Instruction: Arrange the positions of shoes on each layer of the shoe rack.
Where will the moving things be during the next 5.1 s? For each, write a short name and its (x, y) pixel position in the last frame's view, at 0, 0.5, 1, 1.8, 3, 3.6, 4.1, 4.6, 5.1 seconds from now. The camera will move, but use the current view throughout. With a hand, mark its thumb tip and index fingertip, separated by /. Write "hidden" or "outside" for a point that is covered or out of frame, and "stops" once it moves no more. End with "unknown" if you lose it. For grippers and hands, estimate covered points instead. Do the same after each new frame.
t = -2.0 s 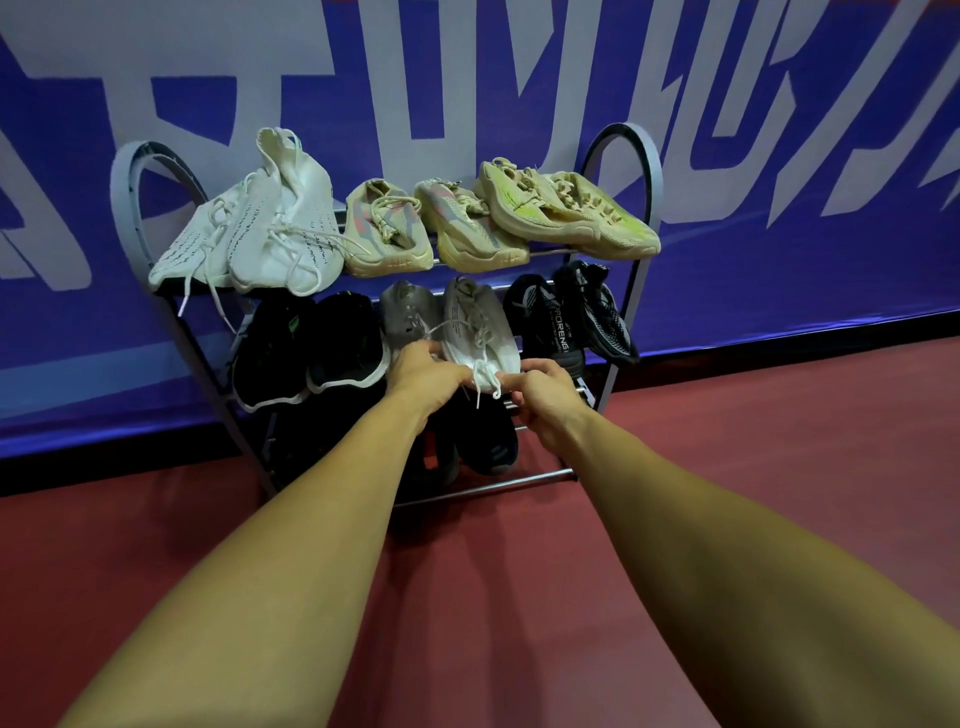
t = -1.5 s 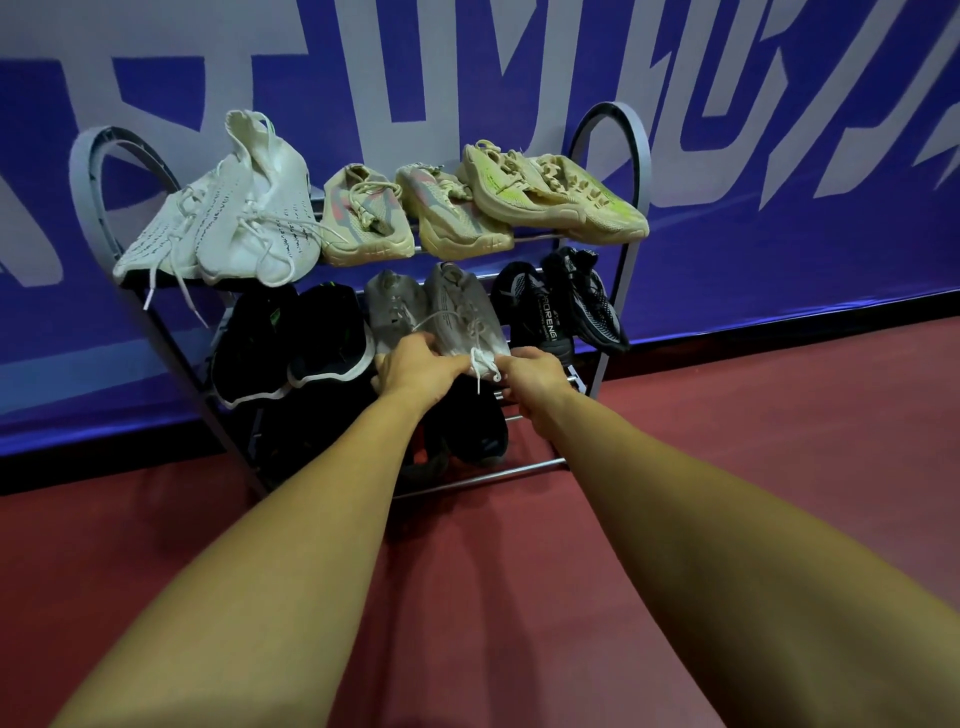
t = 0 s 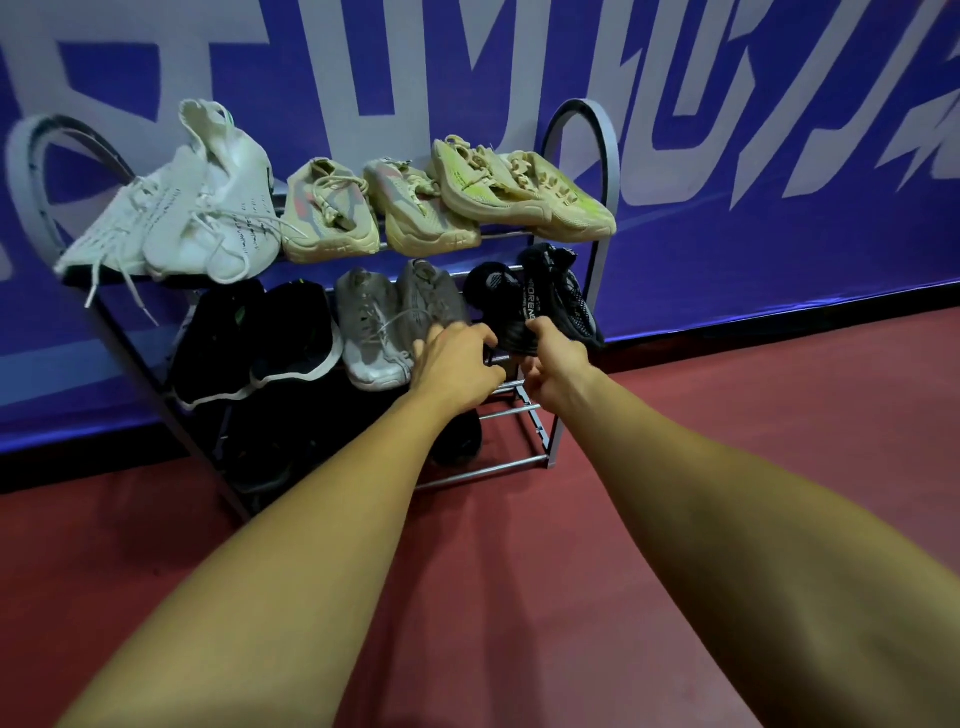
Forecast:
black sneaker with white patterned knit: (502, 308) (485, 306) (428, 334) (461, 334) (472, 331) (505, 316) (501, 298) (493, 296) (492, 299)
left hand: (497, 366)/(493, 337) (448, 356)/(436, 326) (391, 347)/(384, 306) (450, 334)/(421, 320) (435, 344)/(402, 370) (504, 342)/(482, 322) (529, 356)/(496, 333) (529, 342)/(481, 333) (516, 353)/(463, 324)
right hand: (526, 329)/(528, 344) (513, 329)/(511, 340) (512, 346)/(515, 366) (494, 314)/(497, 334) (494, 344)/(492, 356) (536, 346)/(536, 347) (532, 325)/(546, 318) (521, 332)/(534, 322) (518, 339)/(534, 335)

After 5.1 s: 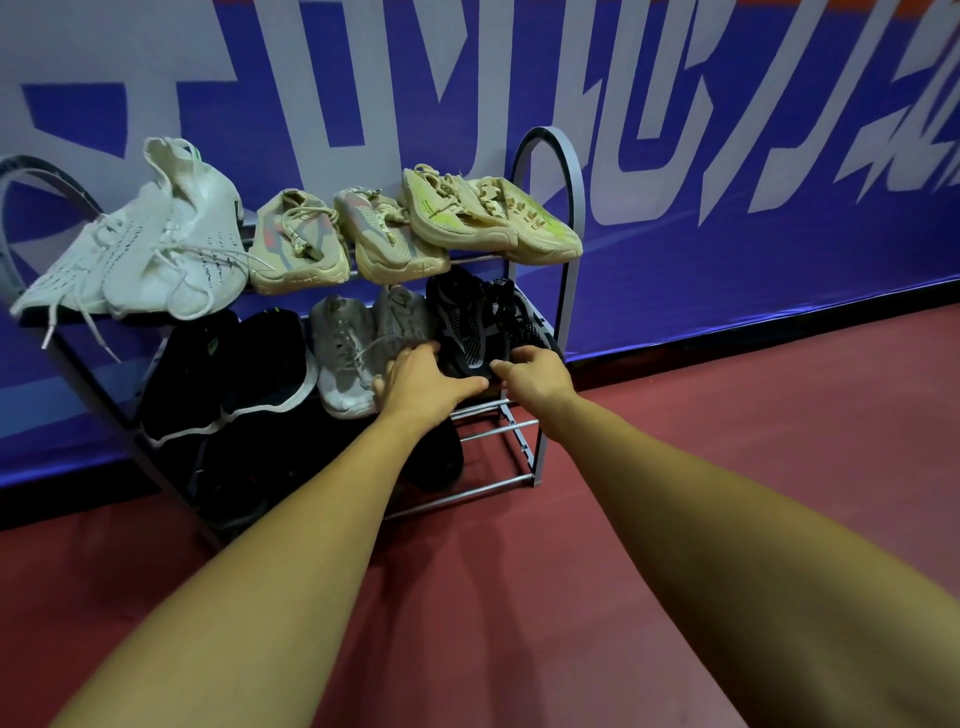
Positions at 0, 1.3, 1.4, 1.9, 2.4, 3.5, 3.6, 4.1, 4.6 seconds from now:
dark sandal with blue-grey lettering: hidden (287, 468) (287, 468) (287, 468) (286, 471) (276, 510) (277, 517) (289, 541) (315, 485)
left hand: (491, 375)/(438, 347) (261, 502)/(251, 478) (267, 501)/(253, 476) (292, 501)/(294, 473) (279, 507)/(298, 477) (250, 525)/(252, 530) (246, 540)/(247, 542) (243, 561)/(255, 556) (240, 480)/(247, 521)
right hand: (493, 361)/(510, 356) (291, 507)/(315, 491) (295, 505)/(319, 483) (304, 478)/(307, 469) (294, 472)/(306, 466) (321, 486)/(336, 489) (319, 480)/(335, 495) (344, 460)/(366, 478) (400, 453)/(400, 445)

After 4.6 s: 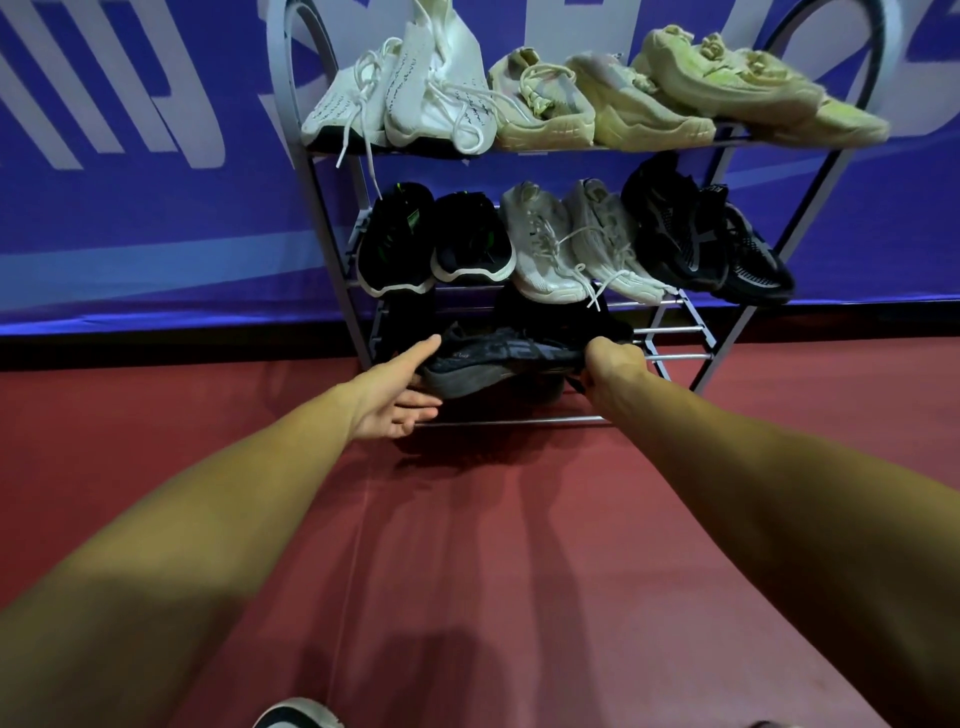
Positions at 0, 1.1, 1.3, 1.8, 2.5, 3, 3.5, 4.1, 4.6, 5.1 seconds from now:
dark sandal with blue-grey lettering: (502, 362) (498, 380) (495, 382) (484, 368) (461, 337) (459, 335) (481, 322) stops
black sandal with red heel strap: (533, 320) (533, 320) (533, 320) (533, 320) (533, 320) (533, 320) (533, 320) (533, 320) (547, 349) (577, 382)
left hand: (441, 341)/(432, 384) (445, 341)/(429, 351) (476, 360)/(460, 356) (471, 379)/(456, 365) (451, 371)/(434, 340) (457, 378)/(440, 347) (484, 388)/(474, 366) (539, 394)/(520, 384) (502, 377)/(507, 364) (508, 351)/(520, 366)
right hand: (582, 351)/(583, 343) (547, 410)/(554, 408) (525, 424)/(538, 422) (507, 398)/(518, 395) (469, 360)/(495, 340) (460, 366)/(479, 365) (518, 384)/(533, 389) (545, 380)/(556, 381) (557, 380)/(561, 384) (611, 407)/(608, 392)

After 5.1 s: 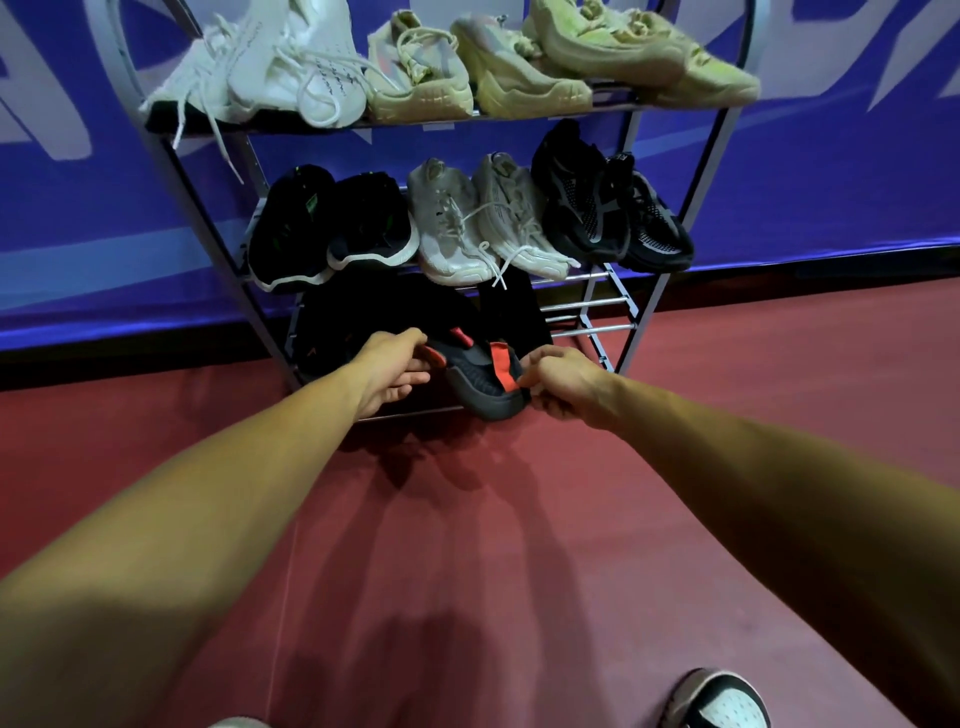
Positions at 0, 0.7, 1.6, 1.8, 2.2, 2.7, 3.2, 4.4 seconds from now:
black sandal with red heel strap: (474, 366) (432, 354) (431, 346) (430, 347) (436, 363) (431, 341) (446, 331) (437, 349)
left hand: (422, 338)/(435, 353) (344, 355)/(334, 348) (366, 356)/(353, 347) (380, 385)/(378, 377) (390, 414)/(400, 383) (415, 385)/(414, 358) (443, 361)/(418, 327) (441, 331)/(432, 334)
right hand: (528, 386)/(523, 372) (500, 328)/(508, 350) (523, 301)/(524, 325) (515, 301)/(524, 315) (483, 328)/(489, 311) (451, 364)/(464, 357) (452, 359)/(471, 357) (473, 346)/(495, 334)

